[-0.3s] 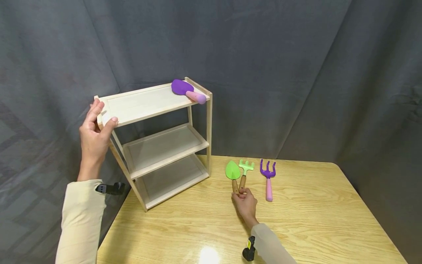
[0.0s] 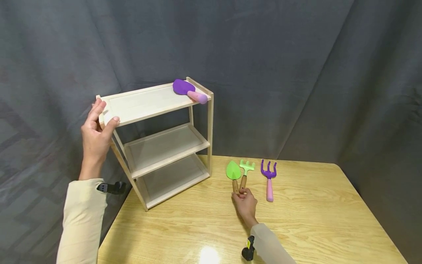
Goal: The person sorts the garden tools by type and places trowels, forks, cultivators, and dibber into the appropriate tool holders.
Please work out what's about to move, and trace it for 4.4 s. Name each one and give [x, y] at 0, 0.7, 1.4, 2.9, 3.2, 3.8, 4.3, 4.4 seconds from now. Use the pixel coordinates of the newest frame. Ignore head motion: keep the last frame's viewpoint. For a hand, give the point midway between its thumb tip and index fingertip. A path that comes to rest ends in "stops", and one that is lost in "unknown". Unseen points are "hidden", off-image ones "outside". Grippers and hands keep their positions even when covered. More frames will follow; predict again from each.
green trowel with wooden handle: [235, 178] [234, 179] [234, 180] [237, 177] [239, 176] [239, 174] [241, 171] [241, 170]
right hand: [239, 195] [240, 197] [242, 197] [246, 193] [247, 193] [249, 192] [251, 189] [252, 188]

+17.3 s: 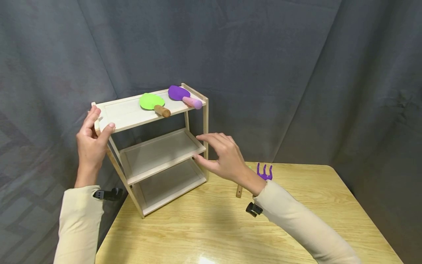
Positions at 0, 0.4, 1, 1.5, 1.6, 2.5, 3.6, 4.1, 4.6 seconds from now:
right hand: [197, 147] [206, 154] [220, 156] [231, 161] [233, 162] [254, 167] [266, 172] [272, 171] [278, 172]

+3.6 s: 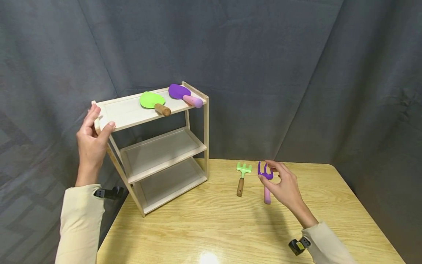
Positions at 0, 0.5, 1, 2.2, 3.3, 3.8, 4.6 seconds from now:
right hand: [267, 171] [273, 170] [279, 171] [281, 182] [277, 195] [275, 197] [272, 196]

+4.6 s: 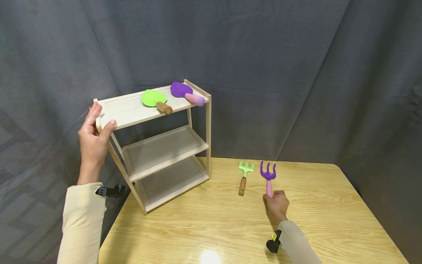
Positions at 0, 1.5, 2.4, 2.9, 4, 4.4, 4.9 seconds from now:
purple garden fork with pink handle: [269, 180] [270, 181] [272, 179] [272, 177] [262, 181] [256, 184] [250, 186]
right hand: [275, 196] [277, 195] [280, 194] [283, 194] [278, 201] [273, 204] [268, 206]

